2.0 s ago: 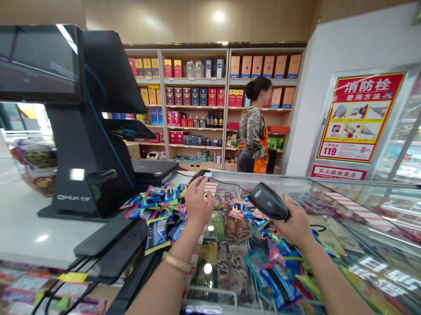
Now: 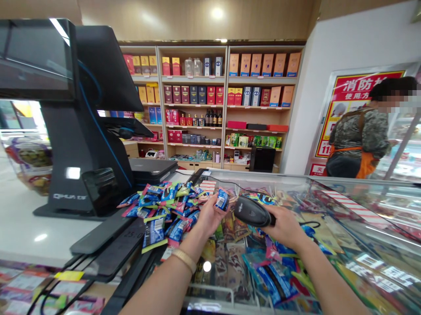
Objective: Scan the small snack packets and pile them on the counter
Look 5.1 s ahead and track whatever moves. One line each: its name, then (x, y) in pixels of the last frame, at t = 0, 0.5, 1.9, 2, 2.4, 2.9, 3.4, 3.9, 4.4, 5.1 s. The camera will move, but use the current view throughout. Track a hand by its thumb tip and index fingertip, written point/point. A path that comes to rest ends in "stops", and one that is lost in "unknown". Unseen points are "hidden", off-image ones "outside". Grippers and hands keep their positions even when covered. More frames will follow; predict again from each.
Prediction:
black handheld barcode scanner: (253, 213) (256, 209) (270, 194) (270, 195) (266, 196) (258, 206) (259, 205) (265, 200) (268, 196) (266, 197)
blue snack packet with pink edges: (222, 200) (218, 191) hidden hidden hidden hidden hidden hidden hidden hidden
blue snack packet with pink edges: hidden hidden (249, 200) (249, 201) (233, 196) (229, 196) (223, 191) hidden hidden hidden
blue snack packet with pink edges: hidden hidden hidden hidden hidden hidden hidden hidden (245, 210) (236, 204)
left hand: (218, 194)/(220, 194) (220, 191)/(218, 187) (247, 219)/(255, 202) (247, 220)/(256, 204) (232, 193)/(234, 196) (227, 191)/(229, 196) (225, 191)/(228, 188) (201, 199)/(203, 195) (249, 232)/(255, 212) (237, 209)/(237, 200)
right hand: (261, 223)/(252, 213) (264, 219)/(257, 209) (271, 206)/(271, 196) (270, 207)/(270, 196) (269, 207)/(269, 198) (266, 217)/(261, 211) (267, 217)/(261, 209) (270, 211)/(266, 202) (271, 207)/(270, 197) (271, 209)/(269, 198)

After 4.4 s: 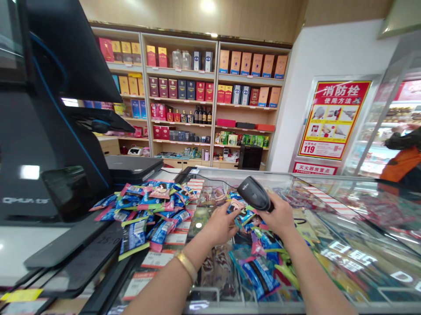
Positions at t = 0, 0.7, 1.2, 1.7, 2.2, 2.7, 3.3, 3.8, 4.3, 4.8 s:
black handheld barcode scanner: (255, 194) (253, 195) (245, 203) (245, 203) (250, 199) (258, 192) (256, 193) (250, 200) (237, 215) (236, 216)
blue snack packet with pink edges: (233, 208) (223, 203) (218, 194) (218, 194) hidden hidden hidden hidden hidden hidden
blue snack packet with green edges: hidden hidden hidden hidden hidden hidden (233, 205) (213, 191) (214, 209) (214, 210)
left hand: (236, 230)/(242, 210) (225, 208)/(225, 199) (214, 193)/(216, 194) (215, 193)/(216, 195) (186, 189)/(190, 180) (222, 203)/(226, 194) (231, 210)/(229, 212) (204, 191)/(203, 194) (212, 196)/(211, 200) (213, 197)/(213, 200)
right hand: (257, 205)/(257, 194) (257, 206)/(255, 196) (254, 215)/(248, 206) (252, 215)/(249, 209) (256, 210)/(253, 201) (261, 204)/(260, 193) (260, 205)/(259, 193) (255, 213)/(252, 202) (247, 225)/(240, 218) (246, 226)/(239, 220)

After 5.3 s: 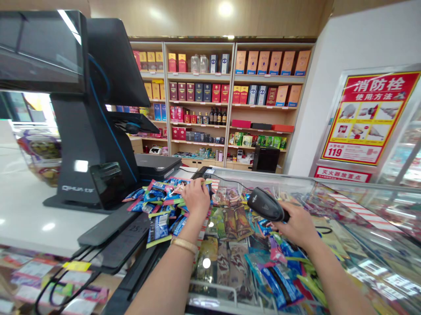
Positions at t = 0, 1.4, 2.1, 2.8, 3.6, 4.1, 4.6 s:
black handheld barcode scanner: (266, 205) (282, 193) (277, 198) (263, 210) (275, 199) (288, 191) (300, 191)
blue snack packet with pink edges: (280, 285) (267, 240) (227, 191) (233, 198) hidden hidden hidden
left hand: (203, 184)/(205, 182) (267, 267)/(267, 235) (229, 187)/(222, 185) (231, 187)/(229, 190) (206, 183)/(210, 178) (259, 217)/(265, 201) (282, 259)/(298, 242)
right hand: (274, 217)/(269, 207) (285, 205)/(286, 197) (281, 210)/(277, 199) (272, 220)/(263, 210) (279, 210)/(276, 199) (290, 203)/(291, 194) (297, 201)/(304, 196)

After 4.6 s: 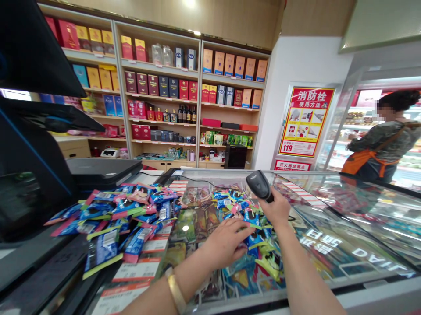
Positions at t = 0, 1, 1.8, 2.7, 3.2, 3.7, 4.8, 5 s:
black handheld barcode scanner: (259, 186) (247, 190) (229, 205) (244, 192) (252, 186) (252, 187) (229, 205) (229, 204)
blue snack packet with green edges: hidden (245, 229) (196, 194) hidden hidden hidden hidden hidden
blue snack packet with pink edges: hidden hidden (245, 246) (245, 246) (245, 246) (250, 241) (203, 197) (204, 197)
left hand: (245, 251)/(257, 232) (242, 238)/(247, 228) (200, 200)/(195, 188) (165, 193)/(168, 181) (229, 224)/(232, 201) (243, 246)/(252, 232) (209, 202)/(204, 188) (209, 202)/(205, 189)
right hand: (257, 195)/(263, 189) (249, 200)/(251, 192) (236, 216)/(229, 207) (246, 203)/(245, 193) (252, 196)/(254, 191) (252, 196)/(255, 188) (236, 216)/(232, 212) (235, 216)/(232, 211)

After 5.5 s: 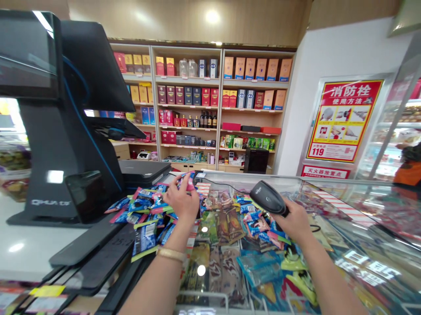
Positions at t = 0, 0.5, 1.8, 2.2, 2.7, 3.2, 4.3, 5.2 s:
black handheld barcode scanner: (268, 198) (290, 188) (282, 192) (279, 189) (263, 195) (256, 203) (274, 192) (275, 192)
blue snack packet with green edges: hidden hidden (277, 250) (237, 208) (224, 198) (224, 196) hidden hidden
left hand: (190, 187)/(189, 175) (240, 206)/(240, 188) (274, 241)/(281, 245) (231, 204)/(232, 201) (225, 199)/(223, 191) (231, 202)/(223, 187) (203, 193)/(203, 185) (276, 264)/(289, 257)
right hand: (271, 210)/(269, 200) (287, 198)/(292, 193) (280, 200)/(281, 197) (276, 197)/(275, 197) (264, 207)/(263, 201) (261, 216)/(258, 210) (273, 203)/(275, 199) (274, 202)/(277, 197)

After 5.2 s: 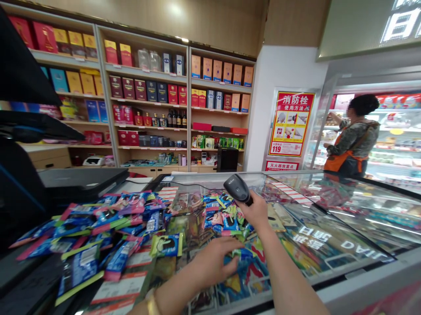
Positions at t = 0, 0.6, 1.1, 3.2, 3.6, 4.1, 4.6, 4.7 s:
black handheld barcode scanner: (238, 190) (226, 203) (219, 210) (228, 200) (215, 216) (214, 218) (223, 210) (223, 210)
blue snack packet with green edges: (242, 255) (193, 203) (193, 202) hidden hidden hidden hidden hidden
blue snack packet with pink edges: hidden hidden hidden hidden (188, 204) (189, 205) (170, 203) hidden
left hand: (238, 260)/(249, 250) (185, 200)/(191, 194) (187, 202)/(191, 194) unknown
right hand: (237, 199)/(240, 195) (229, 214)/(225, 208) (222, 221)/(220, 216) (232, 211)/(229, 202) (224, 224)/(215, 215) (225, 225)/(217, 219) (228, 218)/(224, 209) (229, 218)/(225, 209)

